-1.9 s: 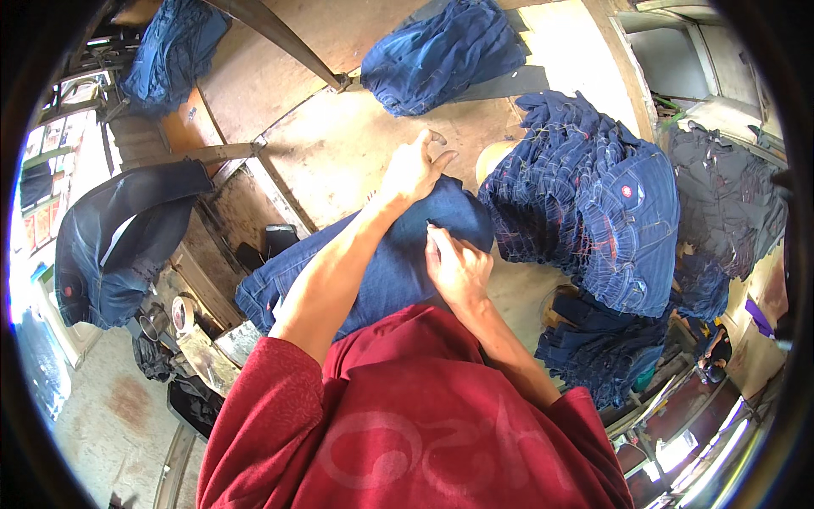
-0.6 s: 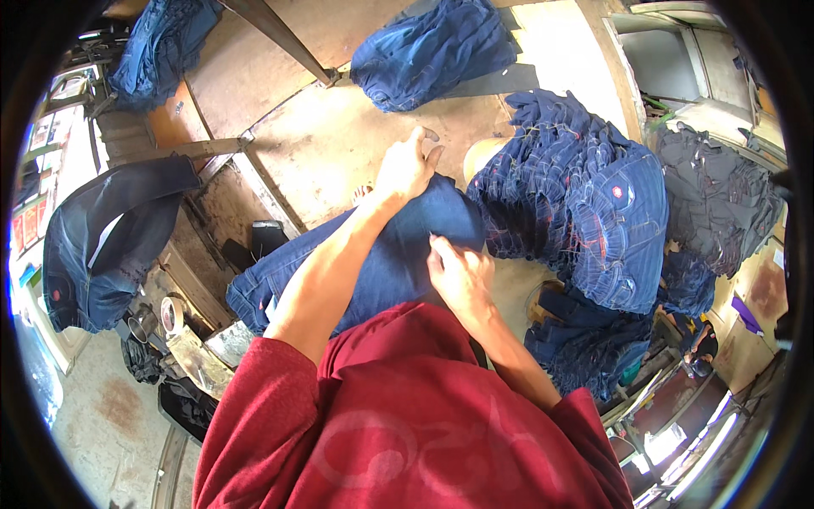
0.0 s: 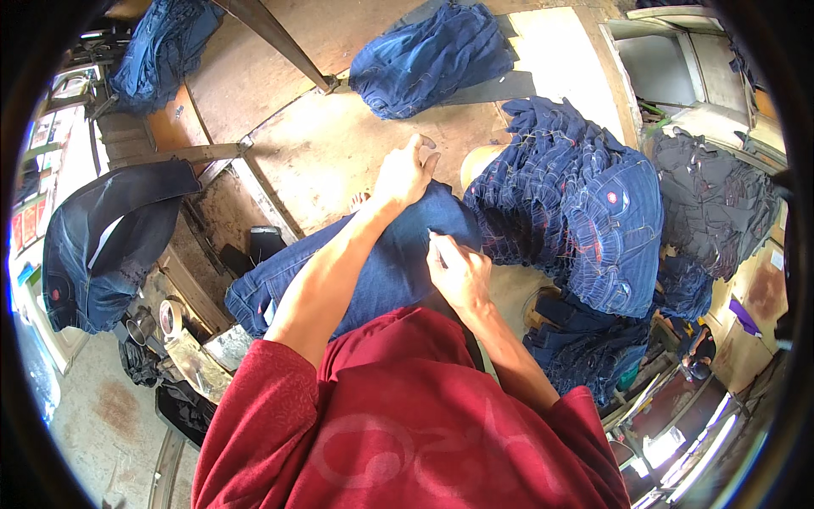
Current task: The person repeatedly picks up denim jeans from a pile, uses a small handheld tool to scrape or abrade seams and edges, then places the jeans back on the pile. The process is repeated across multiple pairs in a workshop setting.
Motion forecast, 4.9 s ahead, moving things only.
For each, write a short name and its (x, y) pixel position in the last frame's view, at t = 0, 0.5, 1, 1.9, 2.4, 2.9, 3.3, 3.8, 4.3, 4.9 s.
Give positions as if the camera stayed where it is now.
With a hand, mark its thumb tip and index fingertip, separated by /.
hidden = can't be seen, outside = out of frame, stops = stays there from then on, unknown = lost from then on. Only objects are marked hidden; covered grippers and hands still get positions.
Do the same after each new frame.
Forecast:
blue denim jeans: (371, 263) (372, 265) (379, 269) (352, 283) (353, 283) (354, 282) (351, 281) (348, 278) (341, 298) (332, 303)
small handheld scraping blade: (432, 234) (435, 234) (469, 239) (472, 239) (469, 239) (463, 239) (461, 240) (490, 232) (452, 276) (394, 327)
left hand: (437, 158)/(428, 146) (436, 156)/(428, 144) (429, 181)/(417, 172) (439, 261)/(437, 256) (424, 269)/(427, 270) (429, 267)/(430, 275) (423, 263)/(425, 265) (276, 308)/(257, 311) (297, 334)/(304, 318) (305, 354)/(325, 329)
right hand: (434, 245)/(436, 244) (435, 241)/(437, 244) (454, 244)/(466, 237) (454, 254)/(458, 252) (451, 257)/(453, 255) (448, 259)/(450, 258) (447, 259)/(451, 258) (479, 240)/(478, 233) (446, 284)/(442, 277) (384, 336)/(384, 321)

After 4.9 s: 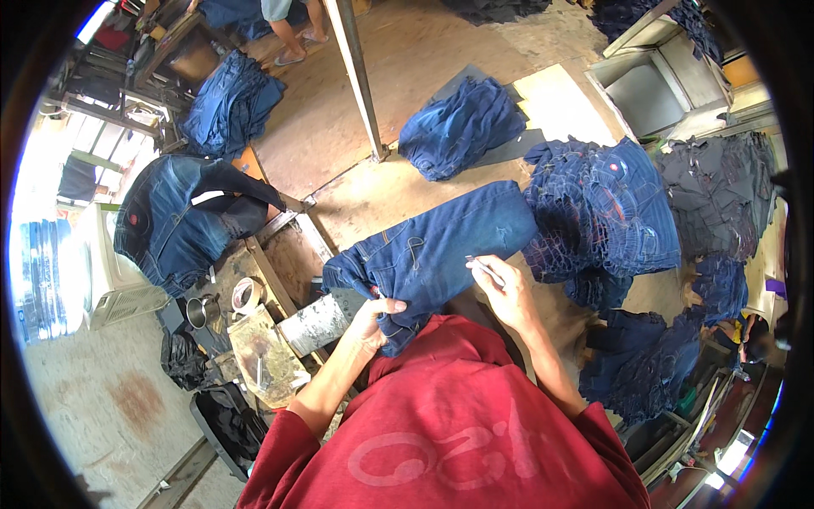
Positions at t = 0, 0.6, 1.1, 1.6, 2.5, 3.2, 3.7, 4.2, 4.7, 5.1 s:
blue denim jeans: (426, 255) (427, 256) (425, 256) (422, 255) (428, 262) (477, 223) (506, 198) (413, 267) (434, 256) (427, 246)
small handheld scraping blade: (481, 265) (467, 273) (437, 293) (422, 284) hidden (585, 169) (521, 254) (408, 320) (475, 256) (440, 243)
left hand: (397, 309)/(414, 292) (395, 310)/(412, 296) (397, 313)/(409, 301) (400, 308)/(406, 293) (380, 346)/(378, 330) (439, 290)/(428, 259) (455, 186)/(467, 175) (311, 286)/(305, 300) (466, 207)/(434, 216) (454, 187)/(435, 193)
right hand: (474, 271)/(471, 264) (465, 280)/(470, 278) (438, 288)/(451, 292) (423, 282)/(437, 288) (542, 222)/(534, 234) (562, 164)/(570, 172) (509, 257)/(525, 246) (413, 327)/(405, 326) (479, 268)/(479, 257) (446, 254)/(443, 246)

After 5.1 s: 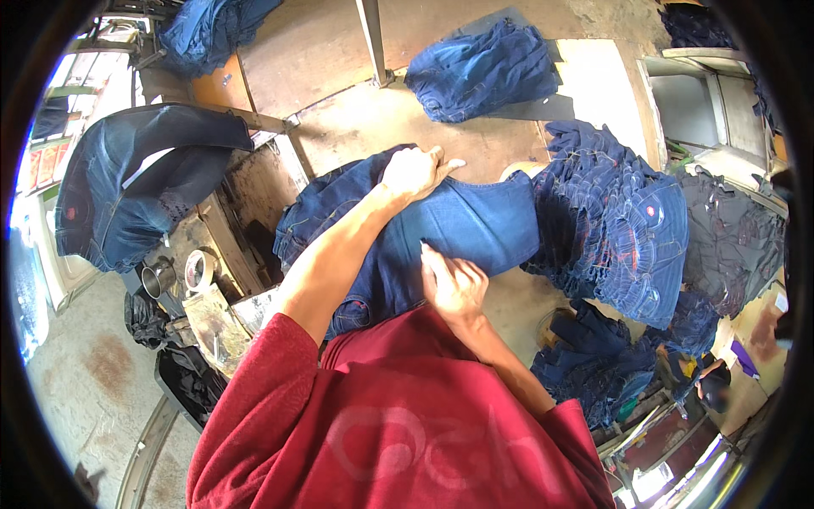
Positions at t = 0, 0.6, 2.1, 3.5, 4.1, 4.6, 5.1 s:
small handheld scraping blade: (425, 246) (435, 265) (442, 272) (468, 258) (466, 251) (475, 261) (476, 257)
left hand: (460, 167)/(434, 165) (451, 156)/(441, 150) (449, 156)/(440, 149) (442, 179)/(428, 170) (405, 292)/(398, 287) (430, 280)/(433, 263) (446, 293)/(440, 264)
right hand: (429, 260)/(427, 252) (438, 275)/(436, 268) (446, 280)/(441, 274) (459, 265)/(467, 255) (464, 253)/(472, 254) (462, 259)/(464, 261) (461, 258)/(464, 258)

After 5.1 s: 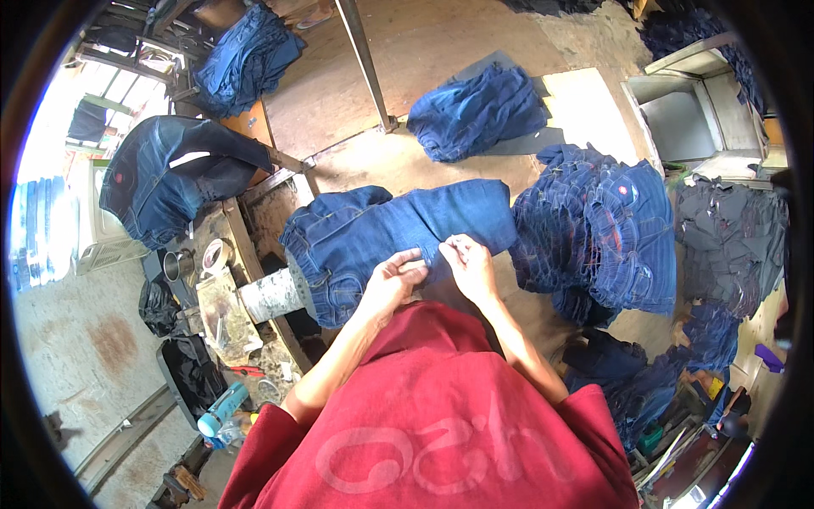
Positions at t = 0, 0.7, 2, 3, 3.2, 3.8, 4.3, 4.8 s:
blue denim jeans: (392, 235) (391, 240) (393, 240) (393, 234) (395, 230) (395, 241) (479, 207) (533, 84)
small handheld scraping blade: (455, 246) (435, 260) (454, 254) (440, 262) (455, 250) (540, 220) (571, 218) (615, 240)
left hand: (426, 272)/(422, 251) (414, 268)/(420, 274) (424, 273)/(423, 280) (407, 290)/(411, 245) (406, 287)/(412, 246) (324, 284)/(285, 283) (480, 184)/(468, 176) (528, 65)/(528, 54)
right hand: (442, 246)/(446, 249) (427, 263)/(426, 263) (443, 261)/(452, 274) (449, 262)/(454, 263) (457, 252)/(462, 254) (515, 212)/(526, 222) (559, 208)/(565, 218) (602, 256)/(628, 243)

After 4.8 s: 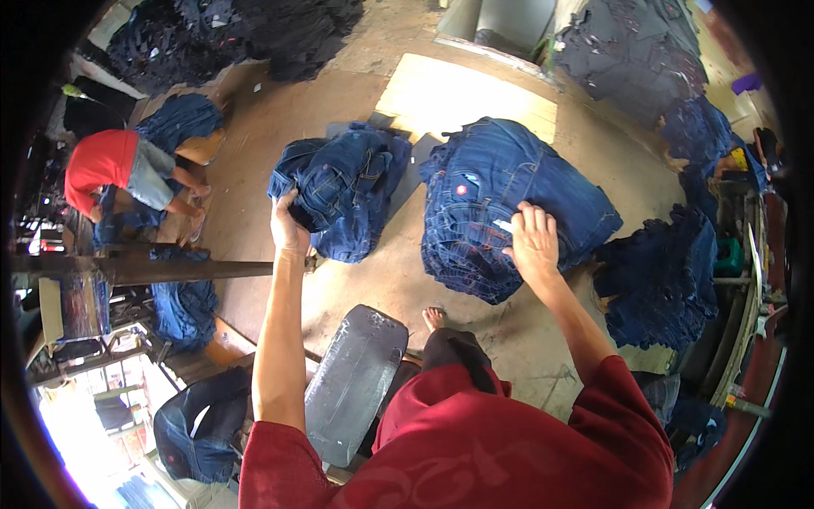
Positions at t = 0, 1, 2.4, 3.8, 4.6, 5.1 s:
blue denim jeans: (331, 176) (324, 224) stops
blue denim jeans: (521, 188) (322, 136) (347, 385) (339, 383) stops
small handheld scraping blade: (504, 227) (352, 202) (336, 399) (326, 394) stops
left hand: (295, 194)/(293, 176) (285, 206)/(326, 187) (334, 395)/(317, 390) (326, 385)/(318, 376) stops
right hand: (506, 250)/(516, 218) (351, 198)/(339, 171) (347, 405)/(337, 396) (330, 401)/(328, 398) stops

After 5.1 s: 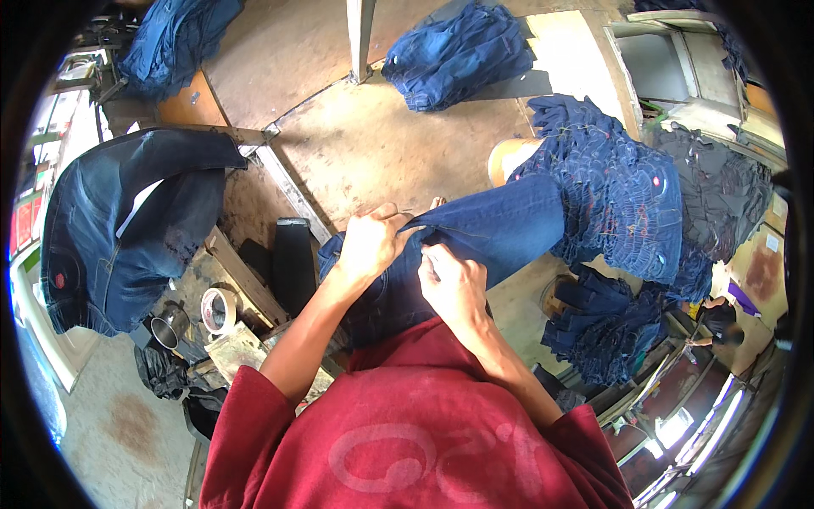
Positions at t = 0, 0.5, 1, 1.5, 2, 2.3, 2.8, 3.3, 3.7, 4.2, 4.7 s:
blue denim jeans: (448, 238) (447, 238) (448, 240) (448, 238) (449, 240) (450, 239) (449, 241) (453, 240) (445, 234) (465, 242) (463, 239)
small handheld scraping blade: (425, 249) (424, 245) (429, 263) (431, 256) (431, 251) (432, 251) (434, 259) (456, 270) (517, 291) (523, 216) (522, 245)
left hand: (416, 231)/(409, 215) (416, 230)/(407, 216) (418, 226)/(407, 215) (419, 225)/(407, 214) (417, 225)/(406, 216) (417, 224)/(406, 215) (417, 224)/(406, 215) (416, 229)/(410, 209) (550, 211)/(518, 165) (536, 169)/(504, 163) (525, 155)/(503, 161)
right hand: (425, 259)/(426, 254) (427, 256)/(427, 252) (430, 268)/(431, 266) (432, 266)/(432, 262) (433, 264)/(434, 261) (435, 263)/(435, 258) (436, 263)/(437, 263) (453, 277)/(455, 265) (514, 294)/(517, 281) (523, 228)/(526, 216) (522, 254)/(524, 244)

